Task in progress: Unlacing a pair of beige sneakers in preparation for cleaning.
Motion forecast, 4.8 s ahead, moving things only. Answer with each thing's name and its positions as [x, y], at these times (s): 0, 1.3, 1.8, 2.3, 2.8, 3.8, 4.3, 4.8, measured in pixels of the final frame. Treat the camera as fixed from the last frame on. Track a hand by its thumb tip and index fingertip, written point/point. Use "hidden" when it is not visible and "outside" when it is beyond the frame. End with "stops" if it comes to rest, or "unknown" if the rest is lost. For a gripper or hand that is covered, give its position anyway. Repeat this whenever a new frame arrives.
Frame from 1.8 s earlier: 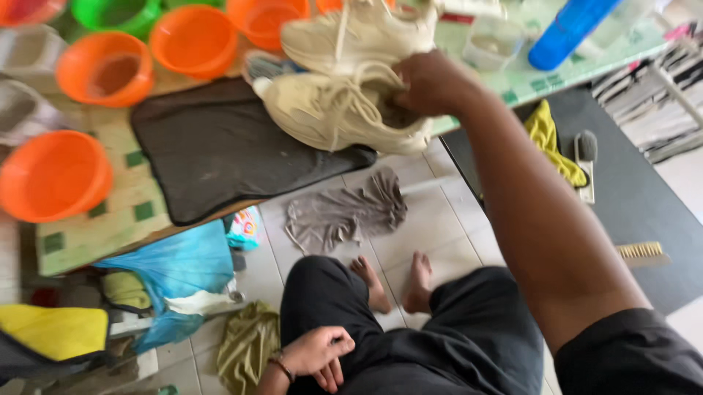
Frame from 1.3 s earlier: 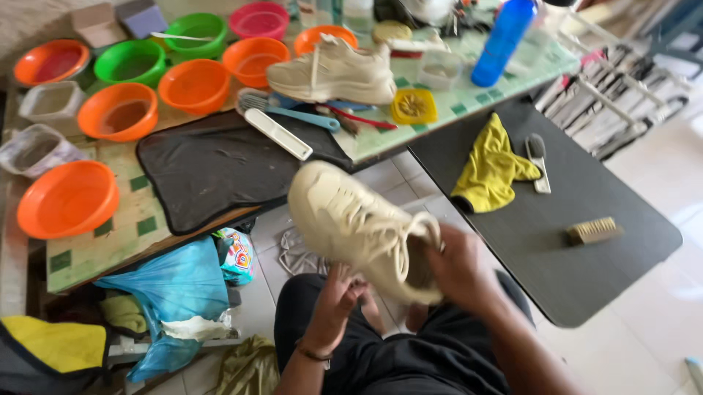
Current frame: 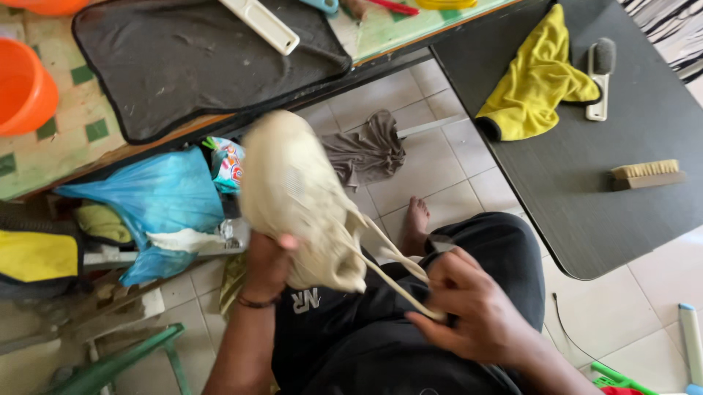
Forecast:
beige sneaker: [302, 203] [359, 220] [380, 211] [403, 217] [401, 215] [414, 210] [393, 209] [365, 205]
beige shoelace: [390, 263] [409, 273] [427, 246] [442, 257] [441, 246] [446, 232] [431, 233] [409, 221]
left hand: [291, 250]/[288, 201] [358, 279]/[342, 203] [386, 289]/[350, 186] [399, 295]/[365, 186] [393, 284]/[368, 187] [419, 258]/[395, 183] [404, 250]/[373, 181] [373, 223]/[344, 173]
right hand: [408, 321]/[444, 321] [415, 284]/[391, 279] [412, 293]/[407, 283] [437, 291]/[429, 296] [434, 294]/[420, 291] [448, 255]/[463, 262] [434, 263]/[433, 265] [421, 243]/[422, 244]

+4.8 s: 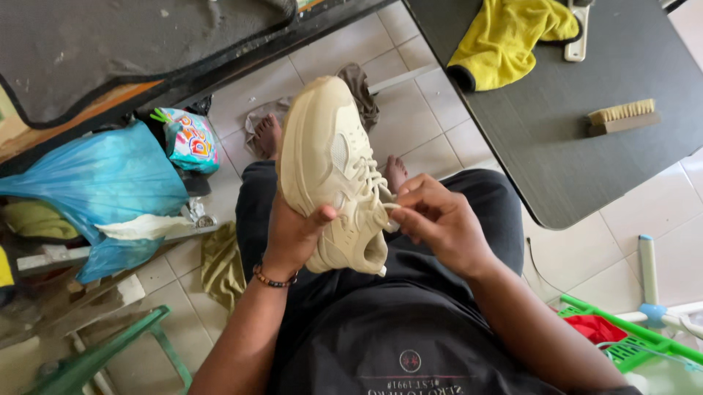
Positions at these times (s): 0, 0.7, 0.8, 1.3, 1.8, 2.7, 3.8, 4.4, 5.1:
beige sneaker: [332, 178] [350, 184] [353, 176] [352, 177] [365, 190] [406, 190] [402, 193] [409, 197] [335, 162]
beige shoelace: [379, 192] [404, 216] [410, 202] [392, 174] [391, 177] [414, 204] [401, 222] [402, 208] [360, 189]
left hand: [336, 203]/[302, 145] [353, 232]/[314, 155] [357, 217]/[315, 148] [344, 181]/[338, 145] [346, 176]/[349, 155] [370, 201]/[381, 183] [373, 206]/[371, 192] [377, 216]/[375, 206] [308, 185]/[312, 173]
right hand: [392, 218]/[393, 218] [411, 231]/[405, 220] [431, 202]/[434, 192] [404, 214]/[401, 211] [394, 214]/[402, 220] [427, 259]/[445, 266] [433, 314]/[445, 308] [399, 246]/[422, 255] [488, 233]/[506, 234]

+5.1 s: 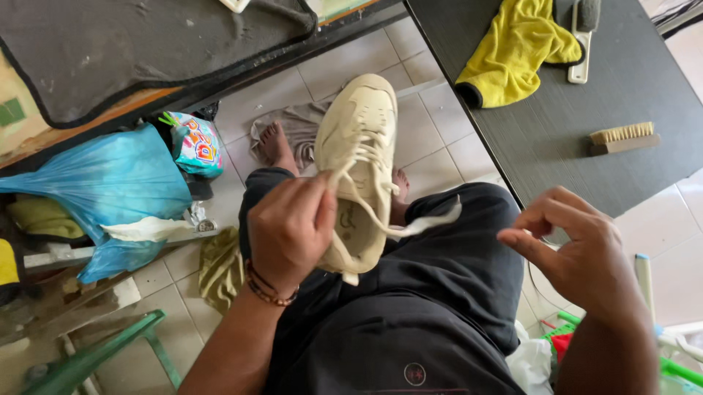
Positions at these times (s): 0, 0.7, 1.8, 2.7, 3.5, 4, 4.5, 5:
beige sneaker: [356, 170] [421, 209] [401, 240] [403, 237] [376, 212] [382, 197] [367, 203] [392, 220]
beige shoelace: [379, 197] [434, 198] [401, 273] [439, 191] [391, 197] [399, 187] [369, 173] [371, 166]
left hand: [328, 191]/[332, 180] [394, 232]/[391, 237] [392, 269]/[389, 275] [385, 256]/[385, 267] [351, 218]/[357, 220] [385, 235]/[385, 233] [366, 224]/[364, 230] [398, 201]/[407, 197]
right hand: [502, 245]/[518, 247] [474, 193]/[477, 195] [410, 258]/[417, 255] [504, 130]/[500, 150] [469, 217]/[441, 180] [398, 217]/[409, 225] [411, 220]/[429, 216] [420, 208]/[424, 227]

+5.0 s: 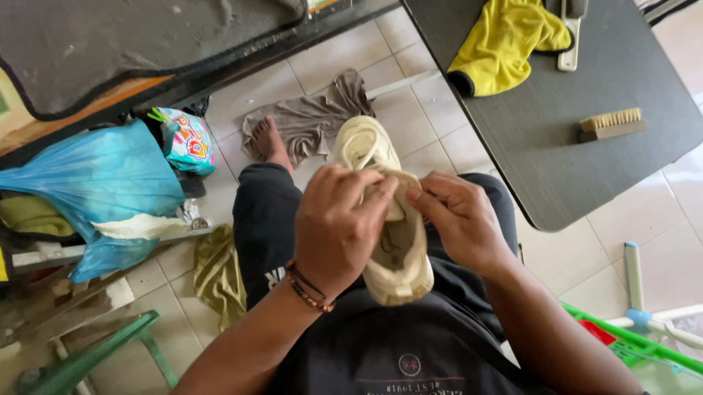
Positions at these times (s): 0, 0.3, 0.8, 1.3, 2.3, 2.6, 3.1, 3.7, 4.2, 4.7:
beige sneaker: [382, 208] [387, 201] [403, 200] [402, 196] [396, 183] [423, 168] [400, 157] [504, 113] [366, 200] [354, 201]
beige shoelace: [360, 154] [374, 157] [393, 151] [404, 163] [435, 197] [443, 202] [450, 154] [468, 198] [370, 227] [385, 226]
left hand: [388, 188]/[397, 184] [413, 186]/[412, 182] [396, 188]/[403, 176] [406, 180]/[403, 179] [424, 290]/[420, 277] [405, 288]/[426, 304] [429, 177]/[417, 198] [425, 305]/[463, 300] [318, 257]/[398, 154] [319, 244]/[344, 197]
right hand: [411, 196]/[415, 215] [412, 196]/[422, 219] [427, 189]/[440, 213] [427, 177]/[434, 200] [470, 187]/[460, 190] [492, 168]/[484, 178] [453, 186]/[446, 191] [545, 133]/[534, 153] [453, 267]/[436, 240] [455, 220]/[450, 236]

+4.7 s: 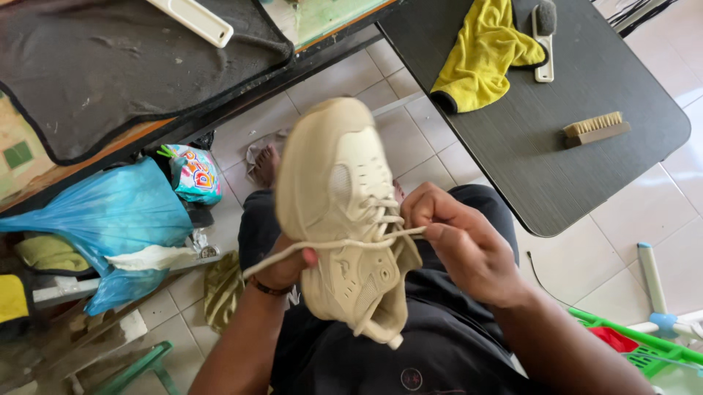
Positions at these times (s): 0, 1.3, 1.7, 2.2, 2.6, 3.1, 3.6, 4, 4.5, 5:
beige sneaker: [346, 219] [322, 234] [330, 235] [341, 216] [271, 184] [303, 212] [296, 216] [286, 231] [331, 239] [340, 221]
beige shoelace: [368, 239] [355, 245] [333, 246] [354, 234] [344, 232] [330, 228] [415, 199] [398, 234] [352, 217] [370, 199]
left hand: [315, 262]/[337, 216] [286, 256]/[320, 218] [300, 254]/[330, 219] [322, 242]/[329, 185] [262, 213]/[240, 158] [298, 267]/[301, 216] [285, 255]/[281, 191] [263, 260]/[282, 219] [314, 248]/[335, 217] [340, 231]/[351, 201]
right hand: [431, 229]/[429, 245] [413, 292]/[402, 252] [364, 247]/[366, 248] [395, 258]/[404, 243] unknown

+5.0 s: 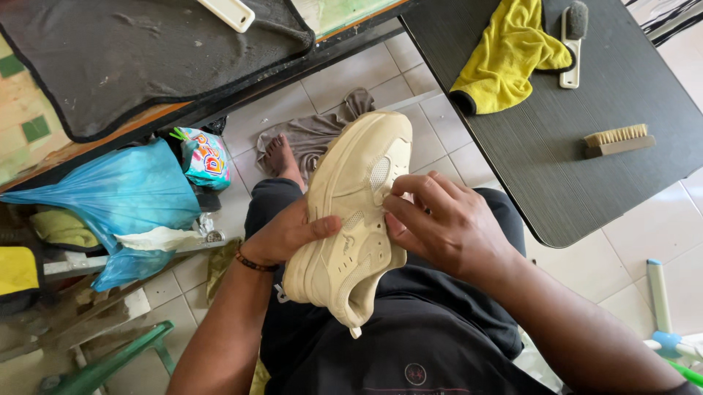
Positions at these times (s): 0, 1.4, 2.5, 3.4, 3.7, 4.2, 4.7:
beige sneaker: [351, 217] [325, 136] [294, 180] [321, 222] [301, 234] [332, 244] [347, 247]
beige shoelace: [384, 197] [405, 196] [376, 270] [456, 200] [442, 215] [378, 239] [381, 225]
left hand: [350, 227]/[363, 197] [329, 201]/[271, 112] [287, 224]/[287, 190] [307, 255]/[301, 188] [269, 263]/[298, 211] [309, 258]/[329, 219] [326, 254]/[348, 221]
right hand: [390, 217]/[395, 215] [459, 268]/[448, 258] [430, 348]/[384, 311] [520, 188]/[547, 162] [572, 182]/[483, 224] [397, 266]/[389, 246] [399, 222]/[393, 221]

